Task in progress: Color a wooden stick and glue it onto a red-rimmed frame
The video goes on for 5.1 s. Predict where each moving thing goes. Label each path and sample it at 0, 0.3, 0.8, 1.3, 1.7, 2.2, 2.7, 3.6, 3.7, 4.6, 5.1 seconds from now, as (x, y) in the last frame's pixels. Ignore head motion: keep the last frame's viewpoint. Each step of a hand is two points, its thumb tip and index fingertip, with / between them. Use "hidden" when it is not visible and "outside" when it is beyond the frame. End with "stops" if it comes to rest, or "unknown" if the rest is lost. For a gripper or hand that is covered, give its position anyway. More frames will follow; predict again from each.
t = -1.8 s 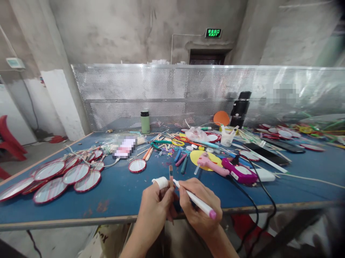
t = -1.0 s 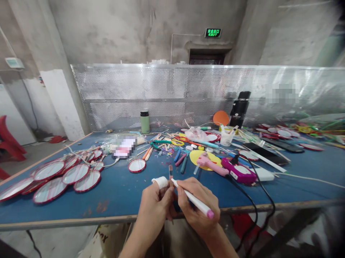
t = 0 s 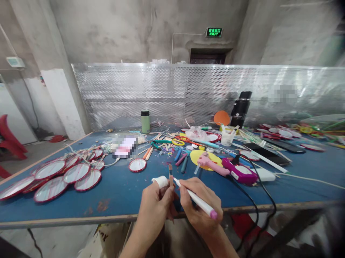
white marker with pink end: (195, 196) (196, 197) (195, 197) (193, 198) (194, 198) (192, 199) (193, 198) (192, 199) (193, 198) (203, 171) (197, 179)
wooden craft stick: (171, 182) (171, 182) (171, 182) (172, 182) (172, 182) (171, 183) (171, 182) (171, 181) (171, 182) (176, 169) (172, 173)
white marker cap: (159, 181) (159, 181) (159, 181) (159, 181) (160, 182) (159, 182) (160, 182) (159, 181) (159, 182) (164, 169) (161, 174)
left hand: (179, 183)/(177, 195) (179, 184)/(176, 196) (179, 183)/(177, 196) (179, 184)/(175, 195) (179, 183)/(176, 196) (179, 183)/(175, 195) (179, 183)/(176, 196) (179, 183)/(176, 195) (179, 183)/(176, 195) (180, 173)/(178, 184) (178, 180)/(178, 187)
right hand: (184, 186)/(179, 186) (184, 188)/(179, 186) (184, 188)/(179, 187) (183, 188)/(178, 188) (183, 187)/(177, 188) (182, 188)/(176, 189) (183, 188)/(177, 188) (183, 189)/(177, 189) (183, 188)/(178, 189) (193, 165)/(186, 163) (190, 171)/(184, 174)

